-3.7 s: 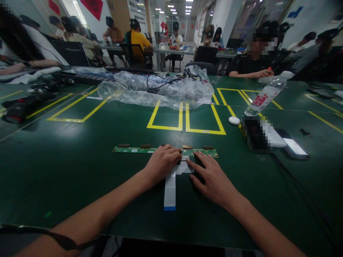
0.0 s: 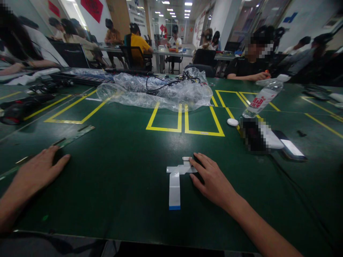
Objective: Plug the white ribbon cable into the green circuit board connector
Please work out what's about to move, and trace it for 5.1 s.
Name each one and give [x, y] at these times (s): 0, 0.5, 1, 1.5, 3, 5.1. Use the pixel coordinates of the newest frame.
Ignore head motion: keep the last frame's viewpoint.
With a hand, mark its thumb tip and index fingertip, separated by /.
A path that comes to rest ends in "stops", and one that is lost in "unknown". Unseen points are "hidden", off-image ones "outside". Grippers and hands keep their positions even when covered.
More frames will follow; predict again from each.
white ribbon cable: [175, 178] [176, 181] [174, 181] [170, 177] [171, 177] [65, 172]
long green circuit board: hidden [161, 148] [166, 150] [166, 150] [166, 150] [22, 150]

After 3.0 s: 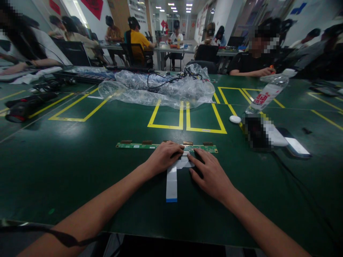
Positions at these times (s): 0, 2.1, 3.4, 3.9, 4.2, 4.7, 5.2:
white ribbon cable: [173, 173] [69, 168] [175, 174] [174, 174] [174, 177] [175, 179] [171, 176]
long green circuit board: [167, 147] [27, 146] [27, 146] [99, 148] [126, 149] [169, 148] [169, 148]
left hand: [180, 155]/[184, 154] [74, 153]/[80, 142] [97, 142]/[95, 135] unknown

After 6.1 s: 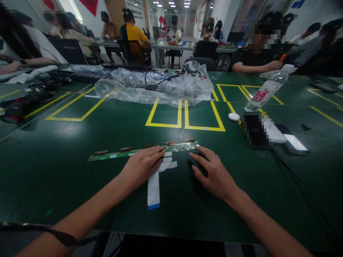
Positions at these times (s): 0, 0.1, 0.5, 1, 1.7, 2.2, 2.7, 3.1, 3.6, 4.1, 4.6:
white ribbon cable: [155, 178] [143, 176] hidden hidden [167, 176] [168, 175] [167, 175] [168, 177] [173, 179] stops
long green circuit board: [144, 151] [131, 152] [94, 151] [22, 149] [22, 149] [22, 149] [54, 150] [157, 147] [160, 151] [162, 151] [163, 152]
left hand: [161, 160]/[165, 152] [150, 159]/[153, 151] unknown
right hand: [195, 167]/[190, 154] [196, 167]/[190, 154] [195, 167]/[189, 156] [194, 167]/[189, 157] [189, 171]/[184, 154] [189, 172]/[185, 155] [189, 173]/[185, 156] [190, 172]/[185, 156] [190, 171]/[186, 155] stops

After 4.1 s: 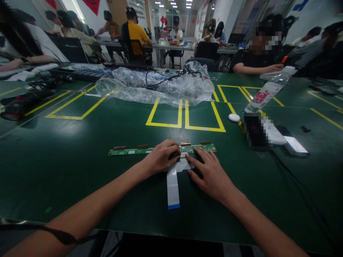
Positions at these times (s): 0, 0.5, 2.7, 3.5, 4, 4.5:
white ribbon cable: [173, 178] [173, 177] [76, 168] [171, 173] [171, 170] [171, 170]
long green circuit board: [162, 150] [164, 151] [16, 145] [16, 145] hidden hidden
left hand: [178, 157]/[180, 155] [179, 156]/[180, 156] [84, 152]/[92, 142] [179, 157]/[182, 145] unknown

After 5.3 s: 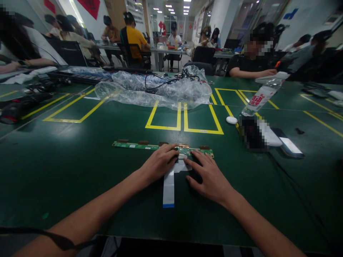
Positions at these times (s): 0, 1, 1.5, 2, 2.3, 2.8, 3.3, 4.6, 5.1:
right hand: [189, 177]/[184, 159] [186, 177]/[182, 158] [187, 172]/[182, 156] [189, 170]/[184, 157] [189, 171]/[184, 156] [189, 171]/[185, 157] [189, 172]/[184, 158] [193, 169]/[188, 156] [194, 169]/[188, 157]

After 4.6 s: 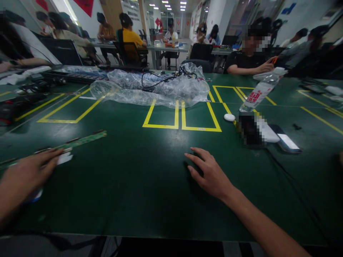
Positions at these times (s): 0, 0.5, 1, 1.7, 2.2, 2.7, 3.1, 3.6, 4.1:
long green circuit board: hidden hidden [12, 153] [12, 153] [12, 153] [53, 162] [161, 150] [166, 149] [166, 150]

